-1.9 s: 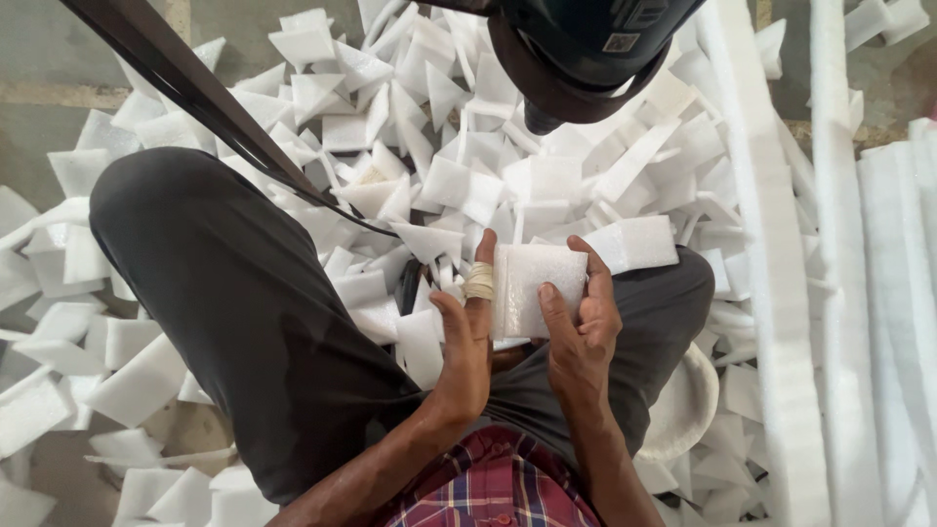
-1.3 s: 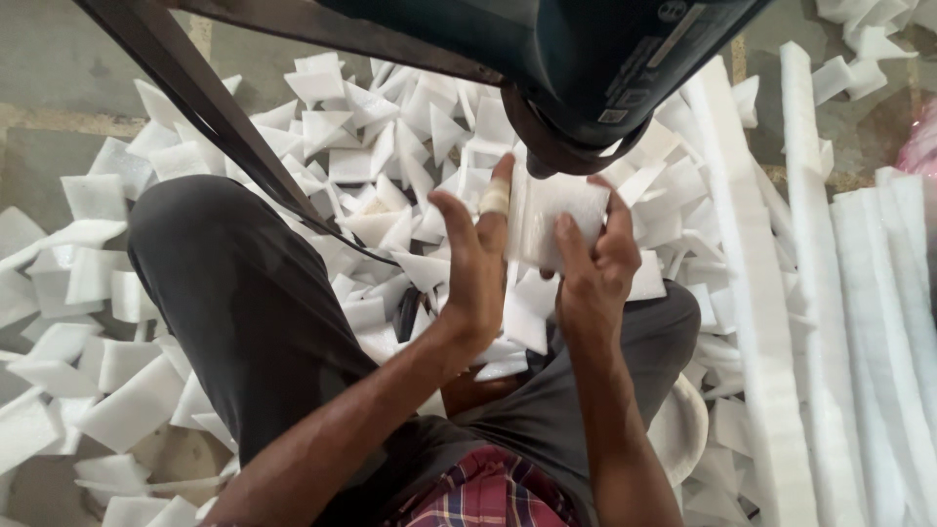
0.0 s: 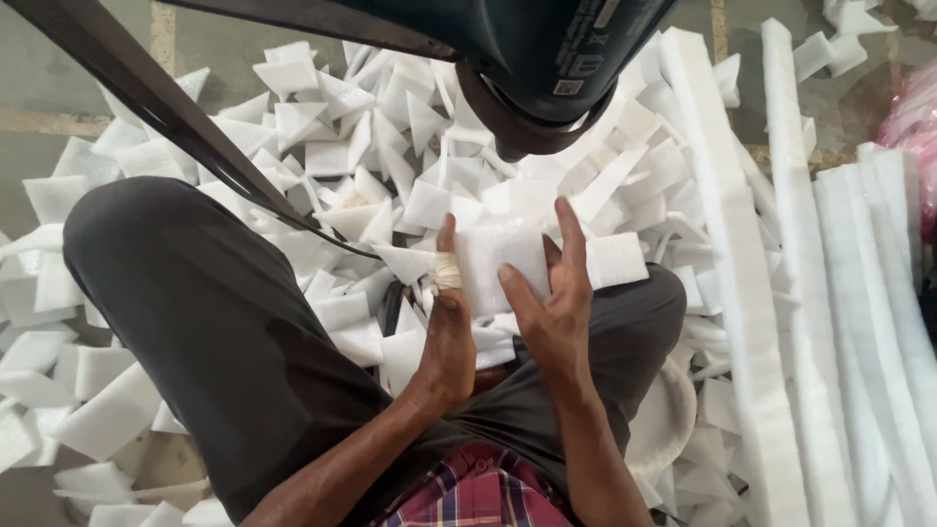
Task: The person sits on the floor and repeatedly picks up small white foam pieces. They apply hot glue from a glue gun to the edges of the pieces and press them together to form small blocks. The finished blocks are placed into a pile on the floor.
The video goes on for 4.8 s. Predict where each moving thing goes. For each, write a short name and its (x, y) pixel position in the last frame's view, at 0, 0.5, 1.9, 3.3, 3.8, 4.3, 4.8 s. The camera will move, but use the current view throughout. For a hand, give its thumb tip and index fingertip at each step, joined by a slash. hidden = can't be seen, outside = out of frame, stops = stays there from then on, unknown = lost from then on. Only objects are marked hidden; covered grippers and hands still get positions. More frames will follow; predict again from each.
white foam corner block: (502, 266) (494, 242) (557, 295) (550, 227) (524, 245) (524, 292) (520, 250)
left hand: (441, 299)/(446, 223) (449, 290)/(443, 220) (521, 313)/(515, 242) (458, 235)/(486, 190) (520, 290)/(468, 194) (519, 332)/(486, 240) (499, 286)/(477, 243)
right hand: (506, 271)/(558, 201) (494, 254)/(546, 185) (563, 296)/(587, 254) (556, 214)/(564, 175) (525, 233)/(536, 199) (566, 264)/(535, 246) (550, 281)/(528, 255)

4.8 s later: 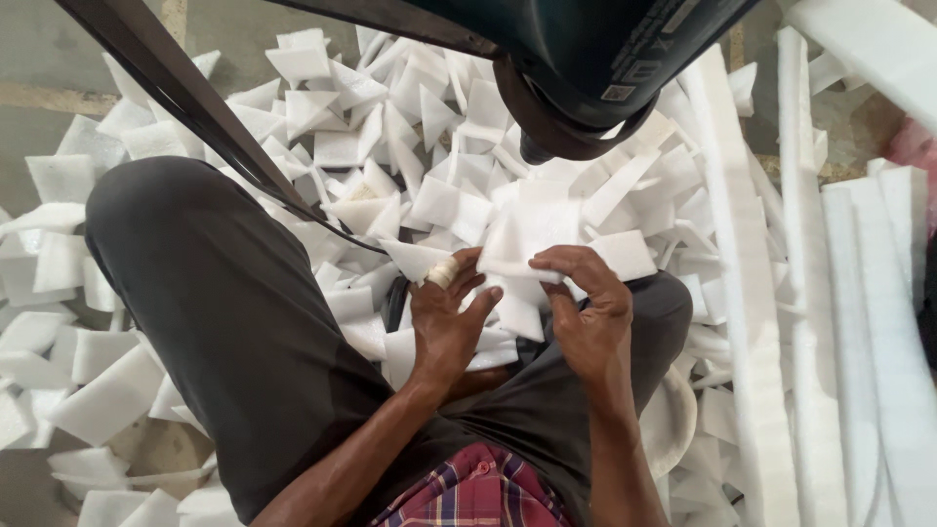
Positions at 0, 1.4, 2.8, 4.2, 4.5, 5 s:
white foam corner block: (524, 256) (506, 364) (584, 241) hidden hidden hidden
white L-shaped foam piece: (622, 255) (622, 255) (622, 255) (674, 274) (673, 274) (668, 261)
left hand: (501, 292)/(480, 247) (478, 368)/(467, 359) (421, 280)/(410, 274) (442, 255)/(427, 230) (470, 251)/(436, 199) (458, 250)/(449, 221)
right hand: (553, 289)/(534, 263) (529, 371)/(528, 341) (560, 266)/(586, 267) (595, 304)/(595, 294) stops

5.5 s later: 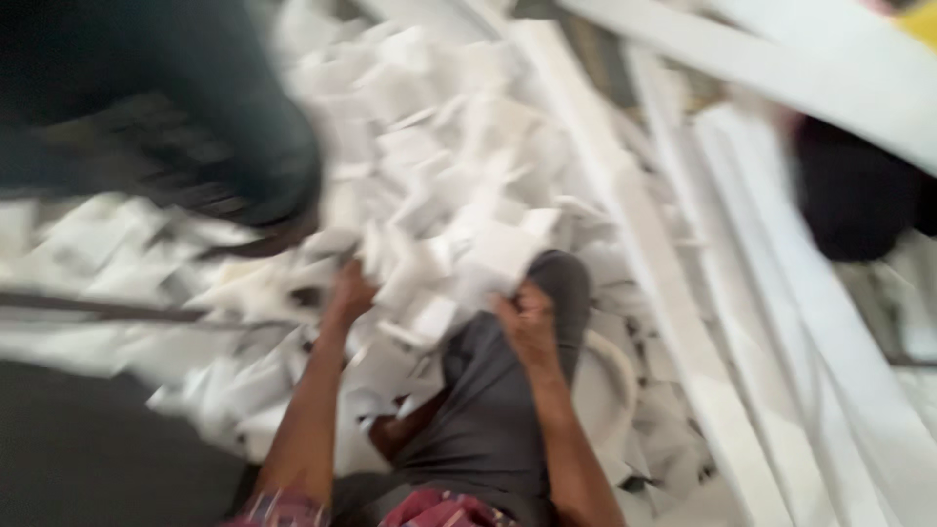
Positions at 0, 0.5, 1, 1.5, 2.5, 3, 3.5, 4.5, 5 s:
white L-shaped foam piece: (498, 261) (462, 261) (484, 244) (464, 269) (431, 299) (449, 315) (456, 318) (433, 309) (437, 324)
flat white foam square: hidden hidden hidden (376, 316) (362, 311) (388, 330) (402, 345) (383, 307) (375, 329)
left hand: (388, 275)/(368, 253) (381, 334)/(391, 279) (409, 322)/(399, 299) (375, 351)/(351, 303) (380, 316)/(373, 301) (413, 340)/(403, 320) (411, 363)/(406, 335) (379, 331)/(373, 280) (409, 351)/(383, 299)
right hand: (492, 296)/(495, 284) (455, 310)/(463, 303) (480, 277)/(483, 279) (455, 305)/(459, 305) (433, 301)/(426, 288) (456, 311)/(448, 297) (470, 343)/(459, 324) (449, 323)/(476, 273) (452, 331)/(473, 267)

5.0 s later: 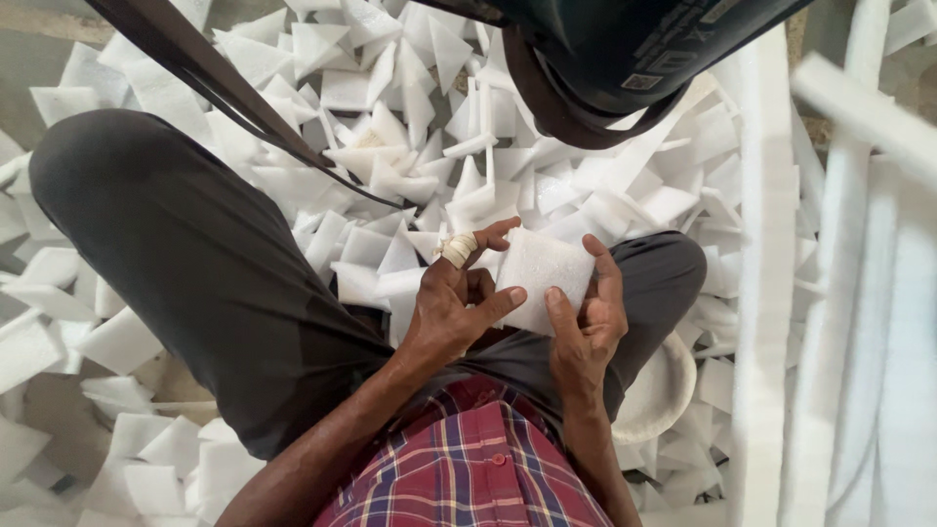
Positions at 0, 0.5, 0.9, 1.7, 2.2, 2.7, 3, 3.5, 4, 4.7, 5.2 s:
white L-shaped foam piece: (546, 280) (540, 272) (534, 273) (587, 179) (552, 264) (554, 287) (552, 287) (562, 262) (580, 174) (562, 285) (560, 317)
flat white foam square: (493, 263) (503, 246) (498, 265) (529, 176) (523, 250) (520, 272) (512, 273) (522, 250) (520, 260) (518, 273) (515, 303)
left hand: (519, 294)/(506, 240) (505, 276)/(503, 220) (441, 266)/(490, 211) (491, 153)/(530, 138) (498, 263)/(521, 205) (525, 327)/(509, 232) (516, 324)/(516, 275) (512, 295)/(514, 275) (536, 175)/(536, 150) (524, 330)/(524, 311) (519, 356)/(524, 342)
right hand: (553, 290)/(590, 240) (538, 286)/(576, 238) (535, 280)/(560, 233) (595, 149)/(614, 111) (553, 266)/(567, 223) (563, 297)/(577, 247) (563, 296)/(585, 242) (569, 271)/(585, 221) (598, 147)/(611, 111) (564, 292)/(576, 240) (571, 324)/(574, 267)

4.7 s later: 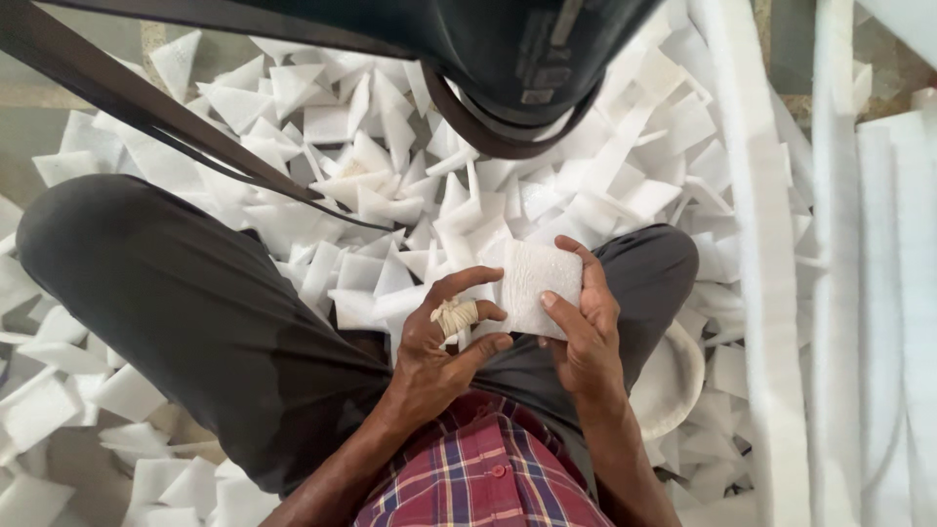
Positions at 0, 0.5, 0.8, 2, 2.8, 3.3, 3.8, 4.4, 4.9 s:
white L-shaped foam piece: (543, 288) (545, 322) (522, 334) (541, 315) (530, 303) (549, 233) (534, 218) (523, 311) (520, 310)
flat white foam square: (498, 281) (499, 311) (498, 308) (498, 299) (492, 285) (503, 229) (494, 214) hidden hidden
left hand: (508, 339)/(505, 319) (505, 365)/(508, 350) (490, 365)/(510, 323) (501, 326)/(487, 271) (482, 304)/(481, 253) (410, 234)/(481, 172) (523, 244)/(483, 162) (525, 353)/(490, 265) (521, 352)/(493, 270)
right hand: (546, 295)/(555, 241) (556, 327)/(558, 269) (558, 330)/(534, 288) (558, 304)/(554, 286) (534, 288)/(548, 258) (555, 213)/(569, 178) (531, 200)/(543, 165) (520, 294)/(527, 271) (516, 294)/(525, 271)

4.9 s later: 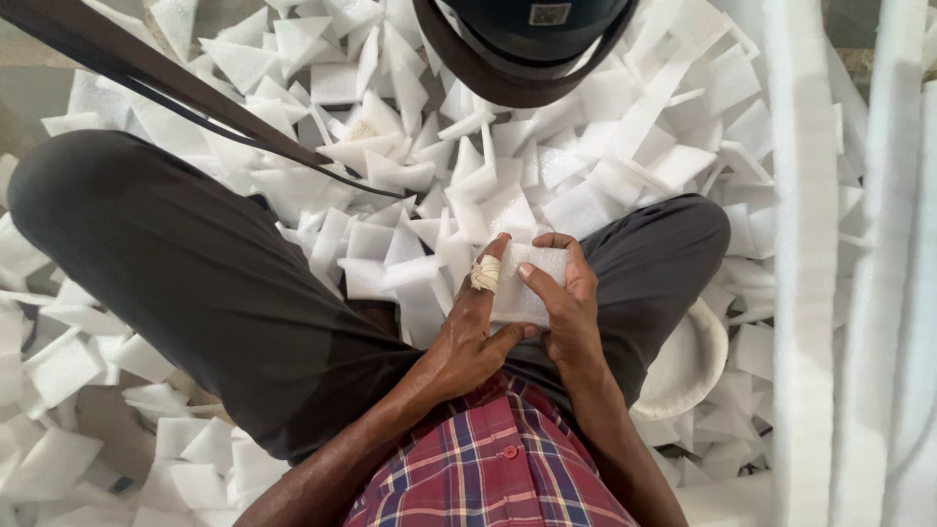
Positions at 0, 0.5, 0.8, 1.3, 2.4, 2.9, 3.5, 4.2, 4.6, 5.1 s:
white L-shaped foam piece: (529, 284) (524, 270) (522, 256) (558, 179) (565, 264) (567, 280) (569, 287) (544, 259) (536, 281) (543, 263)
flat white foam square: hidden (483, 257) (480, 244) (511, 166) (510, 269) (513, 278) (524, 276) (497, 259) (494, 252) (491, 265)
left hand: (528, 328)/(501, 241) (520, 305)/(480, 215) (513, 282)/(480, 208) (533, 233)/(495, 156) (523, 315)/(511, 270) (529, 332)/(520, 284) (517, 337)/(523, 274) (487, 276)/(489, 244) (501, 266)/(491, 239) (490, 220)/(487, 204)
right hand: (525, 267)/(536, 243) (595, 244)/(574, 206) (538, 300)/(573, 241) (561, 243)/(588, 215) (573, 322)/(589, 297) (568, 335)/(584, 313) (594, 274)/(617, 255) (551, 325)/(548, 267) (549, 271)/(558, 244) (560, 224)/(557, 205)

